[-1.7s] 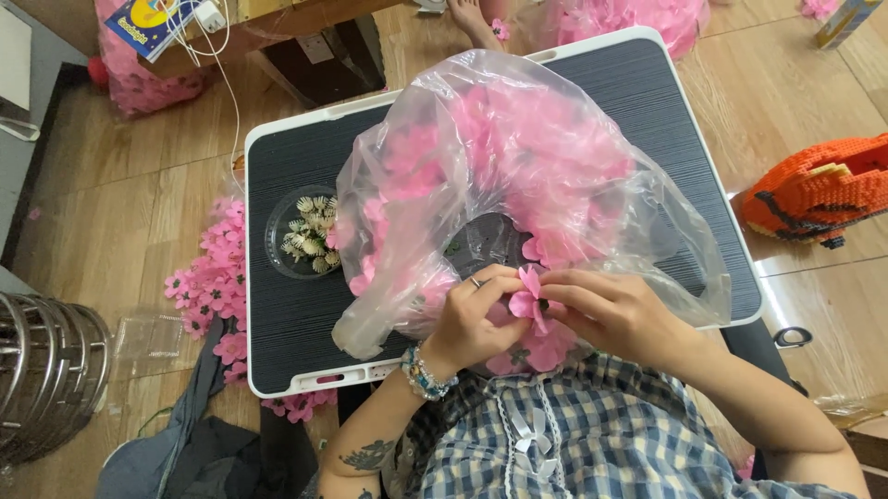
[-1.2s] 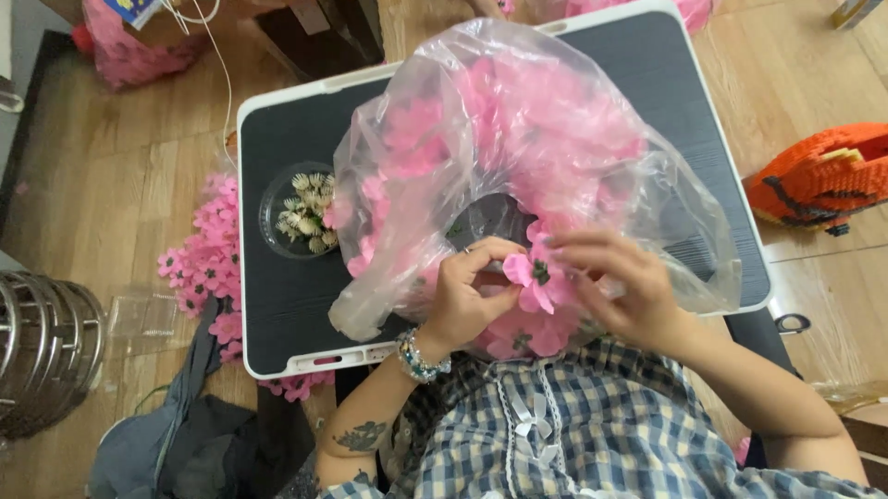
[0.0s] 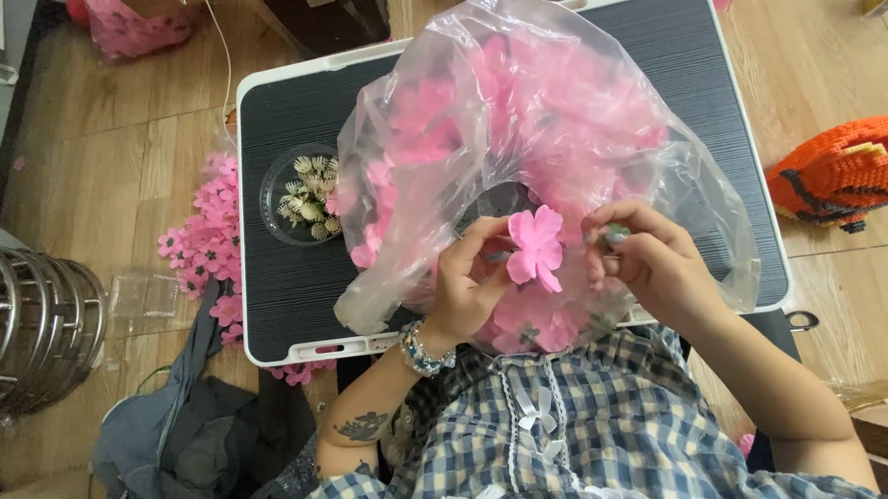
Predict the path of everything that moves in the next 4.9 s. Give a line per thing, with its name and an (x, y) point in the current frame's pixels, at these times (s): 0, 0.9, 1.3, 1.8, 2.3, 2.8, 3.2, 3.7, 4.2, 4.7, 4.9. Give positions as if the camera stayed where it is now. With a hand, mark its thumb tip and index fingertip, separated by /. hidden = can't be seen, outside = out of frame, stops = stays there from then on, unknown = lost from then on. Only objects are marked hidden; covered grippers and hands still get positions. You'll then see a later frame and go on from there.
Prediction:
pink fabric flower: (536, 248) (559, 288) (561, 273) (568, 260) (571, 245) (574, 251) (570, 250) (558, 256) (567, 242) stops
cream plastic flower stamen: hidden hidden hidden (536, 272) (537, 275) (513, 281) (494, 285) (510, 282) (528, 280) (546, 277) (548, 279)
left hand: (525, 258)/(521, 224) (549, 285)/(553, 263) (546, 281)/(544, 255) (549, 270)/(542, 256) (551, 273)/(545, 269) (520, 279)/(507, 289) (548, 272)/(503, 291) (530, 277)/(506, 305) (556, 271)/(527, 296) (550, 280)/(550, 258) (562, 287)/(544, 268)
right hand: (618, 238)/(593, 216) (573, 277)/(582, 267) (580, 264)/(584, 241) (557, 285)/(567, 272) (576, 260)/(583, 273) (577, 262)/(598, 277) (565, 273)/(582, 283) (571, 271)/(570, 280) (572, 276)/(573, 279) (575, 259)/(589, 273) (576, 257)/(594, 273)

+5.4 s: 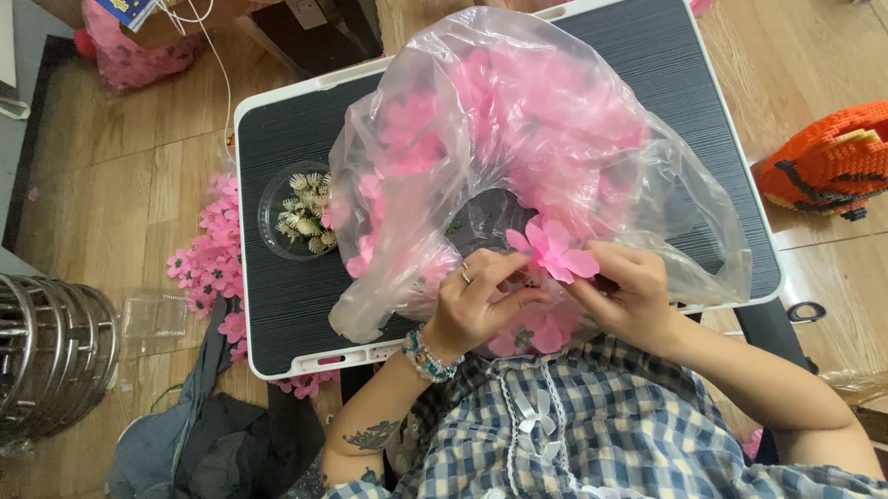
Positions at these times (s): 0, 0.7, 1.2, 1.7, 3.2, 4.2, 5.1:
pink fabric flower: (552, 252) (553, 261) (558, 259) (559, 263) (548, 273) (548, 292) (548, 305)
left hand: (551, 287)/(528, 254) (543, 284)/(529, 261) (549, 289)/(532, 267) (546, 293)/(524, 256) (547, 307)/(524, 286) (546, 307)/(520, 292) (538, 314)/(526, 318)
right hand: (558, 264)/(563, 270) (559, 261)/(564, 266) (551, 268)/(574, 282) (548, 274)/(576, 283) (561, 276)/(558, 272) (566, 288)/(552, 285) (553, 296)/(552, 304)

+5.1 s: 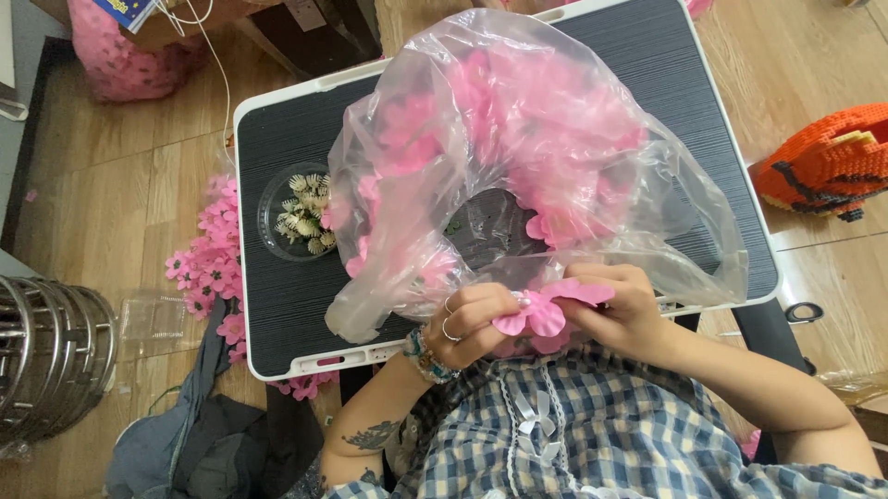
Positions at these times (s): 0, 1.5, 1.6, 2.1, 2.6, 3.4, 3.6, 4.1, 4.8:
pink fabric flower: (547, 305) (571, 265) (570, 265) (565, 260) (562, 261) (571, 281) (568, 281) (565, 280) (559, 291)
left hand: (536, 314)/(524, 318) (523, 283)/(541, 274) (522, 282)/(541, 275) (521, 273)/(528, 270) (526, 271)/(528, 266) (535, 293)/(543, 290) (534, 291)/(545, 290) (537, 292)/(548, 294) (539, 289)/(554, 288)
right hand: (552, 296)/(551, 305) (550, 287)/(569, 298) (550, 285)/(568, 299) (561, 276)/(570, 293) (559, 271)/(569, 284) (596, 240)/(570, 232) (592, 254)/(561, 239) (574, 269)/(567, 277) (575, 272)/(539, 264)

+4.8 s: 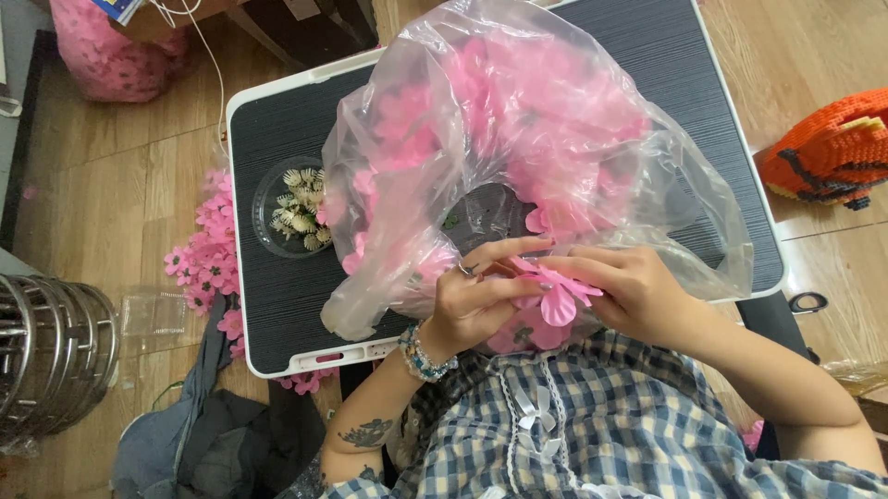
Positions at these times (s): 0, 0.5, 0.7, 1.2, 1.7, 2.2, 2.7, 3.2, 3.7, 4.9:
pink fabric flower: (556, 288) (552, 282) (547, 277) (515, 245) (533, 258) (563, 299) (552, 289) (546, 291) (539, 292) (537, 262)
green plastic flower calyx: hidden hidden hidden (594, 217) (602, 219) (571, 242) (545, 260) (537, 266) (528, 266) hidden
cream plastic flower stamen: hidden hidden hidden (508, 257) (526, 272) hidden hidden hidden hidden (553, 270)
left hand: (536, 286)/(551, 285) (537, 277)/(542, 280) (529, 277)/(530, 274) (509, 261)/(480, 209) (529, 282)/(523, 245) (545, 284)/(552, 289) (533, 277)/(541, 281) (531, 276)/(538, 280) (528, 275)/(526, 278) (524, 266)/(534, 240)
right hand: (572, 268)/(536, 260) (568, 282)/(557, 276) (558, 281)/(560, 285) (600, 225)/(572, 186) (610, 228)/(589, 195) (575, 252)/(576, 218) (563, 258)/(546, 251) (566, 265)/(547, 262) (541, 314)/(535, 268) (552, 273)/(559, 243)

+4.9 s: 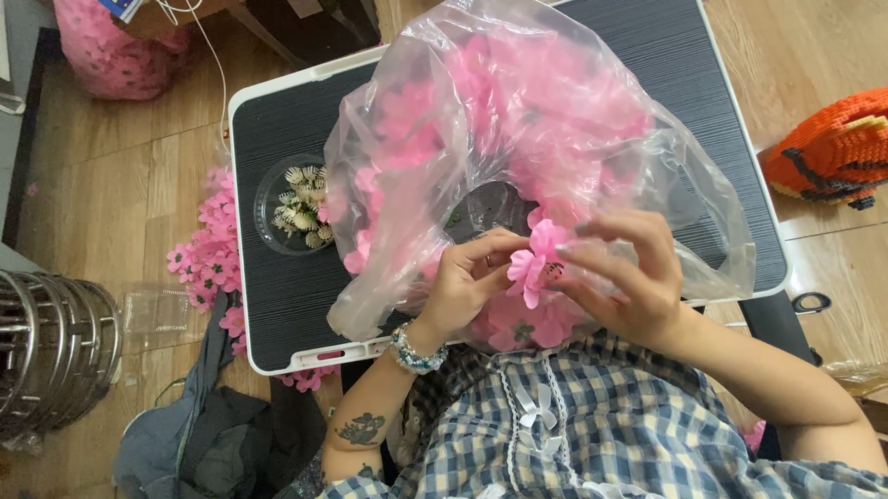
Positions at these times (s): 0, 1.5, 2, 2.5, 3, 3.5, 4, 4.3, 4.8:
pink fabric flower: (537, 262) (584, 388) (591, 401) (589, 415) (587, 383) (584, 386) (564, 361) (536, 307) (537, 309)
green plastic flower calyx: hidden (573, 396) (578, 412) (576, 425) (567, 391) (563, 393) hidden hidden hidden
left hand: (525, 266)/(535, 240) (568, 397)/(569, 389) (574, 405)/(570, 405) (569, 414)/(570, 413) (567, 406)/(568, 377) (571, 403)/(572, 375) (560, 376)/(545, 345) (540, 324)/(527, 310) (532, 319)/(529, 311)
right hand: (552, 273)/(559, 242) (609, 400)/(609, 387) (606, 408)/(596, 398) (600, 418)/(599, 417) (591, 394)/(579, 376) (585, 386)/(578, 369) (583, 375)/(577, 346) (583, 330)/(578, 306) (580, 344)/(590, 327)

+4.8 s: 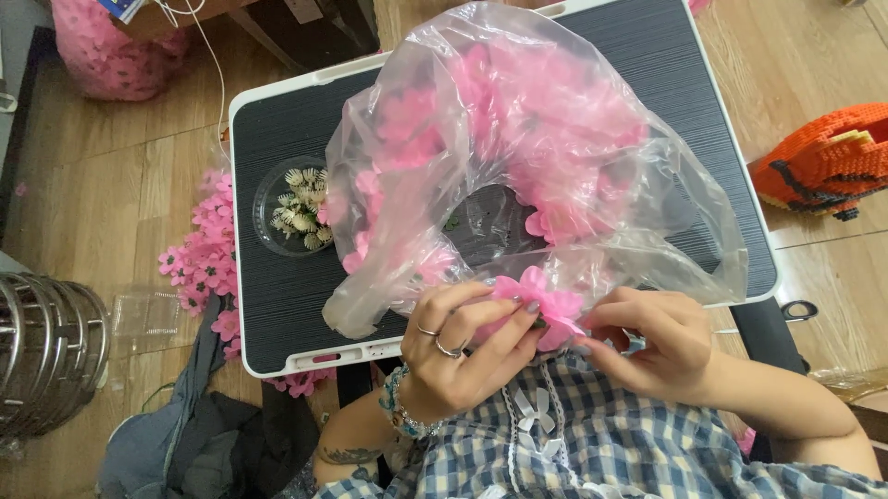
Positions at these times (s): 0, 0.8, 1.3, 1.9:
pink fabric flower: (541, 306) (490, 328) (469, 355) (481, 356)
left hand: (536, 316)/(534, 308) (493, 347)/(477, 335) (469, 374)/(452, 357) (480, 375)/(469, 360)
right hand: (582, 343)/(592, 325) (631, 387)/(598, 370) (627, 368)/(605, 331) (630, 368)/(611, 331)

